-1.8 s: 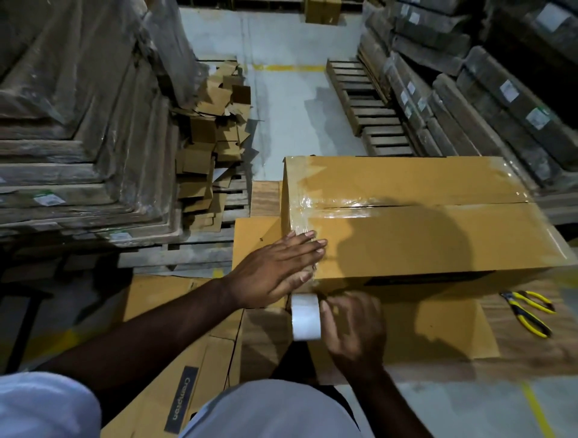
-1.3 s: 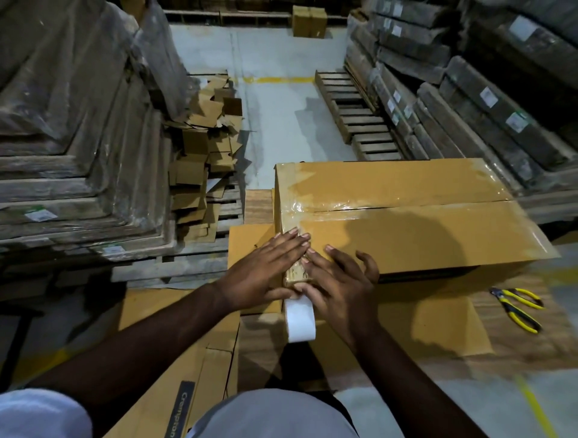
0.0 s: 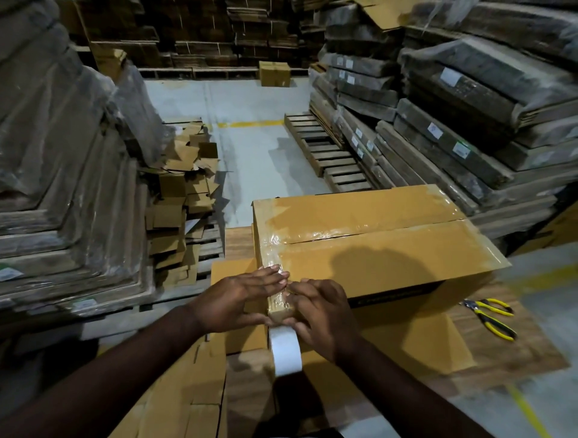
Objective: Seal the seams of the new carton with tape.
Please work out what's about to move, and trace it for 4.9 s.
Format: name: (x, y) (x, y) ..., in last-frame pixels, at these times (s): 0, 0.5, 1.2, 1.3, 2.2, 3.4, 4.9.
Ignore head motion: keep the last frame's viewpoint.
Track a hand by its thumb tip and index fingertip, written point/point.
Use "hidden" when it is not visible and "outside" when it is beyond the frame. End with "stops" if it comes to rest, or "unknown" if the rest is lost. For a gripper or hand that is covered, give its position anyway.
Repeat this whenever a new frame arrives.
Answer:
brown Crompton carton: (370, 253) (374, 255) (355, 266) (357, 267) (360, 266) (370, 264) (370, 264)
roll of clear tape: (285, 350) (285, 350) (285, 350) (285, 350) (285, 350) (291, 362) (290, 374)
yellow-handled scissors: (487, 314) (487, 314) (484, 305) (477, 306) (467, 344) (359, 333) (327, 334)
left hand: (272, 320)/(287, 278) (265, 294)/(287, 279) (463, 275)/(457, 251) (469, 276)/(460, 251) (433, 294)/(439, 276) (288, 325)/(272, 335) (279, 338)/(283, 340)
right hand: (285, 320)/(287, 293) (289, 318)/(285, 297) (492, 317)/(487, 305) (482, 323)/(478, 315) (469, 360)/(463, 363) (373, 351)/(368, 336) (337, 347)/(342, 339)

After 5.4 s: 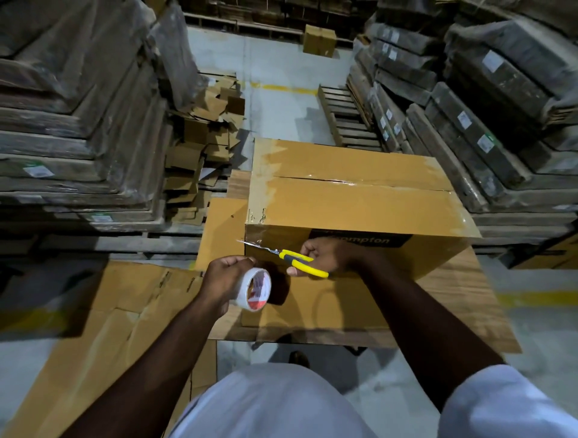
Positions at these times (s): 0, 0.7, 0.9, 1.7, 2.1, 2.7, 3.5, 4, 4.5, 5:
roll of clear tape: (254, 289) (293, 319) (344, 314) (467, 299) (480, 303) (467, 309) (450, 325) (451, 324) (461, 315) (466, 310)
yellow-handled scissors: (289, 257) (344, 317) (416, 325) (475, 291) (481, 299) stops
left hand: (253, 260)/(256, 266) (303, 296)/(304, 298) (357, 292)/(357, 293) (480, 276)/(478, 278) (487, 283)/(487, 282) (478, 291)/(470, 289) (456, 294)/(451, 289) (459, 296)/(438, 282) (459, 285)/(459, 282) (504, 228)/(503, 221)
right hand: (289, 272)/(304, 265) (348, 332)/(354, 329) (416, 326)/(417, 316) (494, 302)/(489, 301) (508, 304)/(492, 306) (500, 306)/(487, 313) (468, 308)/(483, 321) (475, 306)/(492, 322) (488, 308)/(486, 303) (514, 247)/(516, 240)

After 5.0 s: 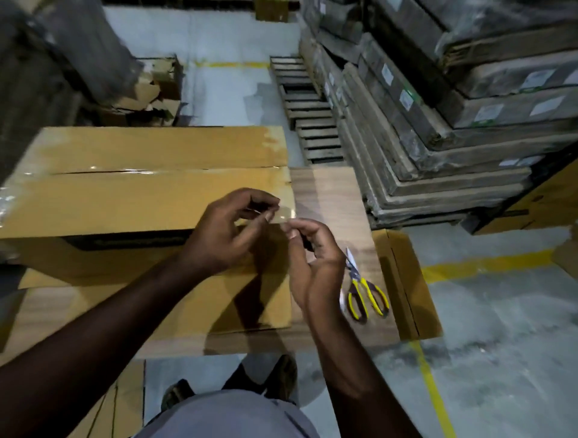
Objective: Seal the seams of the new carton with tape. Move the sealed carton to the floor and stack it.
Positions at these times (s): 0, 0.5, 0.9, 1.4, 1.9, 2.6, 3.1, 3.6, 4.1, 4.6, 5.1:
brown Crompton carton: (154, 203) (210, 201) (220, 202) (218, 204) (226, 208) (214, 214) (211, 218) (160, 175) outside (175, 111) (174, 200)
left hand: (269, 213)/(274, 203) outside/(14, 201) (17, 262)/(9, 210) outside/(3, 197) (66, 190)/(66, 162) (142, 169)/(136, 141) (176, 140)/(163, 114) (93, 62)/(80, 61) outside unknown
right hand: (297, 235)/(291, 227) (18, 218)/(32, 203) (44, 229)/(55, 208) (10, 215)/(13, 193) (164, 177)/(194, 162) (174, 169)/(199, 150) (187, 211)/(244, 239) (193, 169)/(187, 179) (119, 76)/(128, 94) unknown

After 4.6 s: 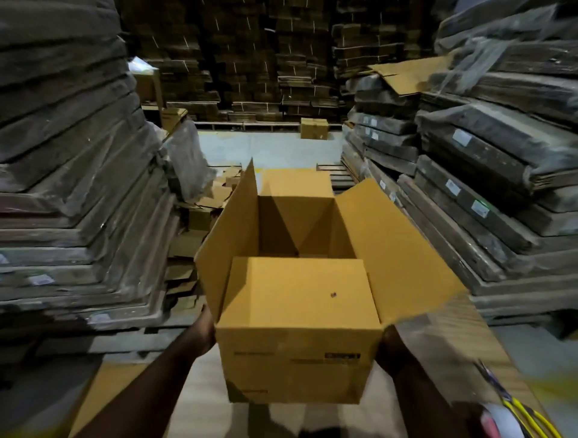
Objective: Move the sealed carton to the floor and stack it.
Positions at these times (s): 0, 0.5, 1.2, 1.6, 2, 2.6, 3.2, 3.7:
brown Crompton carton: (324, 229) (298, 304) (313, 287) (325, 280) (301, 287) (321, 280) (326, 271) (322, 268)

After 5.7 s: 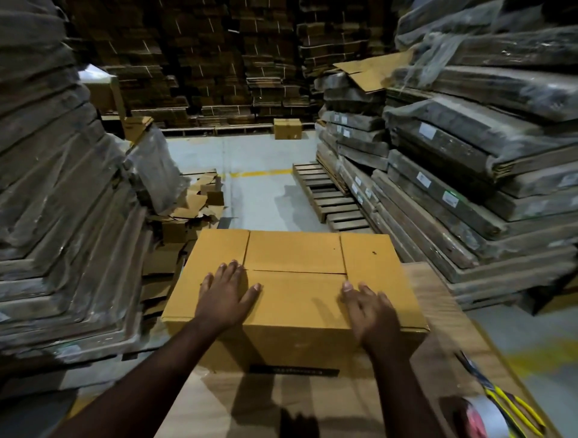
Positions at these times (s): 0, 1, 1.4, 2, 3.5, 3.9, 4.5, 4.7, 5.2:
brown Crompton carton: (296, 289) (307, 283) (306, 284) (409, 317) outside outside (543, 372) stops
left hand: (257, 283)/(241, 263) (281, 238)/(258, 240) (289, 245)/(267, 245) (381, 285)/(361, 276) outside outside (559, 390)/(541, 383) outside/(570, 381) outside
right hand: (350, 284)/(344, 287) (349, 278)/(402, 281) unknown

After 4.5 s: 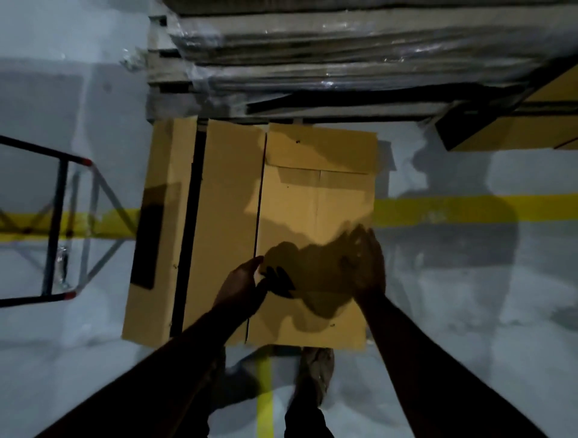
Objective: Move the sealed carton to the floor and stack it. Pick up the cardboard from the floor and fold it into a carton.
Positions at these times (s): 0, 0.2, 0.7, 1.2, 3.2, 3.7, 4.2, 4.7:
left hand: (272, 275)/(265, 256) (241, 304)/(243, 280) unknown
right hand: (340, 254)/(359, 233) (310, 268)/(305, 257) unknown

